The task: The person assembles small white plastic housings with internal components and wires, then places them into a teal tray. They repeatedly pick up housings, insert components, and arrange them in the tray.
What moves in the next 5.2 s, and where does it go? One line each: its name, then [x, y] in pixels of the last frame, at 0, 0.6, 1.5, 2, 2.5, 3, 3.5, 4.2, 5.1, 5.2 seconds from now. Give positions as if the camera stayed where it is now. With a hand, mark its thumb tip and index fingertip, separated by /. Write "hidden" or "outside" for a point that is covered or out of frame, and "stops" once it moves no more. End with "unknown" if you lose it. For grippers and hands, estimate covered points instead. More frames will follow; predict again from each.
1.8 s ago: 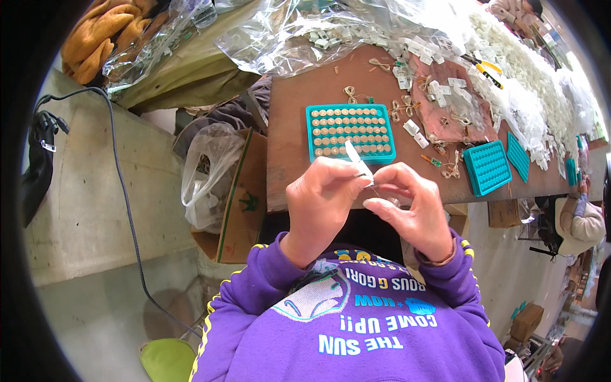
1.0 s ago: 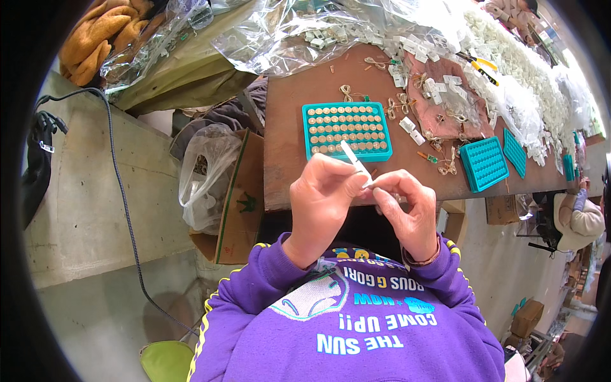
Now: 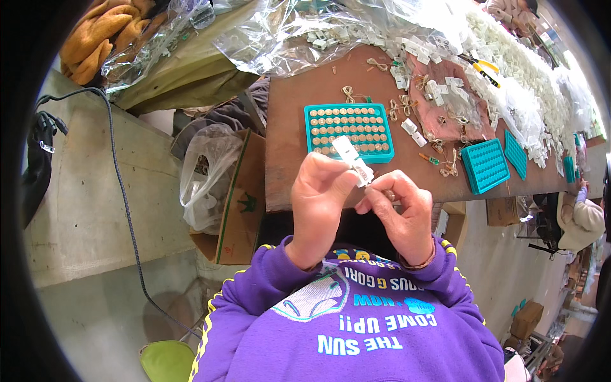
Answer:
white plastic housing with attached wire: [354, 162] [333, 150] [365, 156] [369, 157] [370, 160] [366, 157] [367, 156] [374, 160] [384, 169] [386, 172]
left hand: [351, 175]/[348, 169] [320, 158]/[322, 156] [354, 163]/[354, 160] [361, 165]/[358, 162] [360, 165]/[360, 162] [354, 160]/[357, 160] [354, 160]/[358, 159] [364, 167]/[363, 164] [368, 172]/[375, 167] [370, 171]/[382, 164]
right hand: [369, 193]/[370, 192] [394, 150]/[399, 143] [386, 120]/[384, 114] [380, 168]/[377, 160] [381, 172]/[373, 156] [391, 129]/[388, 117] [390, 137]/[390, 129] [384, 169]/[381, 160] [388, 166]/[382, 146] [389, 164]/[388, 149]

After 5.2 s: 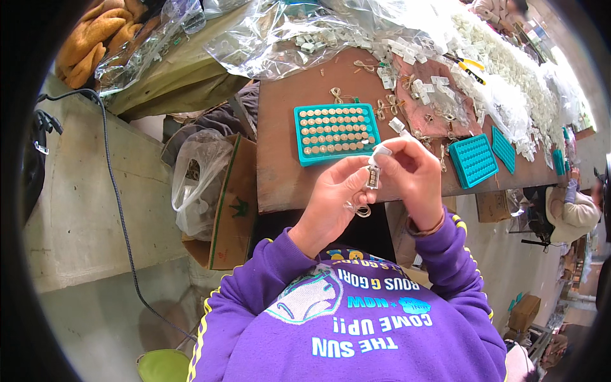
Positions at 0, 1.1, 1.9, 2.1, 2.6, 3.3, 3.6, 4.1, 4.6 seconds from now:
white plastic housing with attached wire: [375, 168] [384, 175] [381, 171] [383, 175] [382, 173] [385, 180] [385, 177] stops
left hand: [360, 168]/[371, 161] [376, 173]/[383, 170] [373, 172]/[371, 163] [375, 178]/[375, 167] [374, 174]/[375, 164] [375, 171]/[391, 158] [375, 170]/[390, 156] [371, 163]/[383, 155] [376, 168]/[384, 164]
right hand: [378, 160]/[377, 146] [386, 178]/[390, 167] [424, 110]/[424, 108] [416, 107]/[419, 105] [412, 132]/[409, 126] [390, 149]/[388, 149] [400, 153]/[402, 150] [394, 168]/[398, 163] [396, 171]/[399, 167]

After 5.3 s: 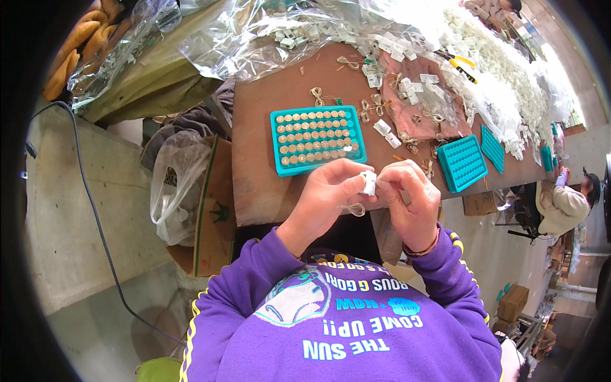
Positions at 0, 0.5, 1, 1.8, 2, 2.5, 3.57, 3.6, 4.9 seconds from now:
white plastic housing with attached wire: [368, 183] [368, 181] [388, 227] hidden hidden hidden hidden hidden hidden
white hinged plastic housing: [387, 133] [387, 133] [387, 133] [387, 133] [387, 133] [387, 133] [387, 133] [387, 133] [356, 162]
coiled wire with green circuit board: [348, 62] [348, 62] [348, 62] [367, 61] [369, 62] [385, 139] [400, 201] [399, 202] [380, 211]
left hand: [360, 177]/[370, 171] [359, 173]/[368, 171] [380, 229]/[385, 220] [354, 69]/[355, 58] [364, 62]/[360, 56] [380, 113]/[385, 116] [386, 172]/[396, 153] [386, 173]/[397, 153] [351, 174]/[346, 164]
right hand: [380, 182]/[384, 179] [380, 181]/[384, 178] [412, 179]/[414, 175] [422, 199]/[423, 199] [427, 202]/[426, 201] [393, 146]/[394, 133] [412, 159]/[396, 161] [411, 159]/[395, 162] [381, 184]/[372, 180]

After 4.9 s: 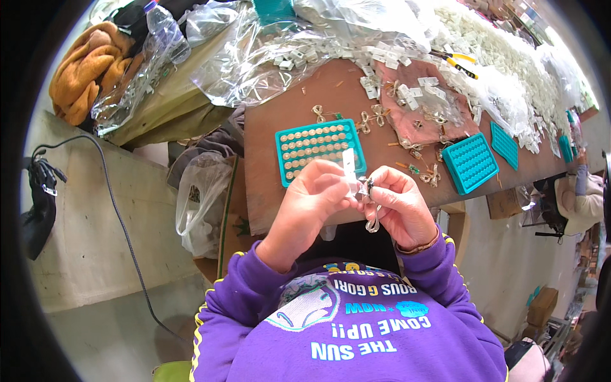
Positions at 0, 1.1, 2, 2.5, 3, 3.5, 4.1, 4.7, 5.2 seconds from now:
white hinged plastic housing: [350, 172] [340, 183] [334, 183] [341, 184] [337, 184] [320, 180] [336, 179] [336, 178] [344, 181]
coiled wire with green circuit board: [372, 216] [358, 224] [354, 227] [358, 230] [338, 224] [327, 223] [336, 221] stops
silver button battery: [345, 160] [345, 160] [345, 160] [345, 160] [345, 160] [345, 160] [344, 162] [343, 164] [332, 188]
left hand: [347, 183]/[343, 174] [343, 200]/[332, 194] [338, 195]/[325, 193] [345, 200]/[332, 198] [318, 191]/[331, 188] [308, 189]/[310, 185] [324, 187]/[326, 186] [324, 188]/[326, 185] [333, 194]/[332, 189]
right hand: [376, 190]/[368, 188] [355, 205]/[357, 203] [361, 212]/[363, 209] [356, 210]/[359, 208] [341, 211]/[345, 204] [363, 157]/[365, 149] [356, 158]/[353, 153] [356, 163]/[354, 157] [352, 190]/[347, 184]

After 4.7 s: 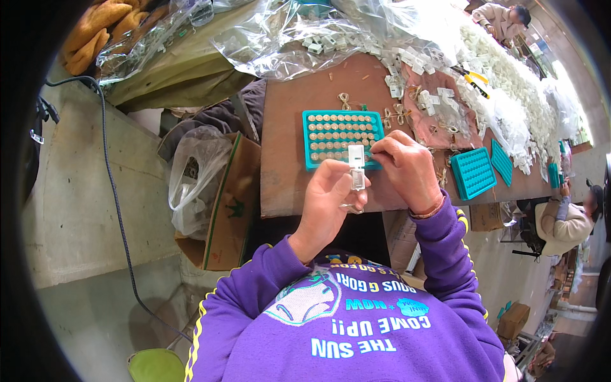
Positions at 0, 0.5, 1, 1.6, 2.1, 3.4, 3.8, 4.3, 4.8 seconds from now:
silver button battery: [369, 154] [366, 174] [367, 177] hidden hidden hidden hidden hidden hidden
right hand: [377, 155]/[376, 149] [375, 180]/[375, 173] [381, 187]/[376, 175] [381, 175]/[375, 157] [369, 158]/[363, 147] [373, 156]/[373, 150] [387, 154]/[385, 149] [391, 164]/[397, 152] [380, 178]/[382, 165]

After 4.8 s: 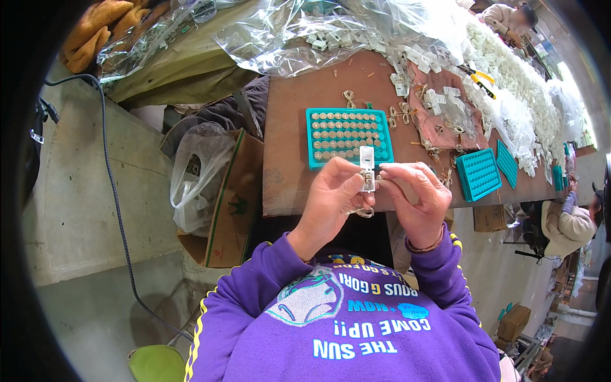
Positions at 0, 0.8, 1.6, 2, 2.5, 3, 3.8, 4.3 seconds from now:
white hinged plastic housing: [368, 169] [373, 172] [373, 172] [369, 169] [385, 181] [382, 187] [383, 187] [376, 184]
coiled wire with green circuit board: [362, 211] [362, 213] [362, 211] [362, 212] [371, 222] [370, 213] [378, 211] [367, 208]
left hand: [356, 174]/[357, 173] [361, 178]/[363, 176] [363, 177]/[364, 175] [359, 174]/[361, 173] [370, 181]/[380, 177] [374, 174]/[391, 173] [370, 174]/[389, 168] [364, 180]/[373, 175]
right hand: [384, 179]/[387, 165] [383, 181]/[383, 172] [382, 179]/[384, 171] [381, 184]/[376, 177] [386, 173]/[383, 160] [382, 198]/[386, 176] [385, 192]/[385, 178] [390, 192]/[393, 169]

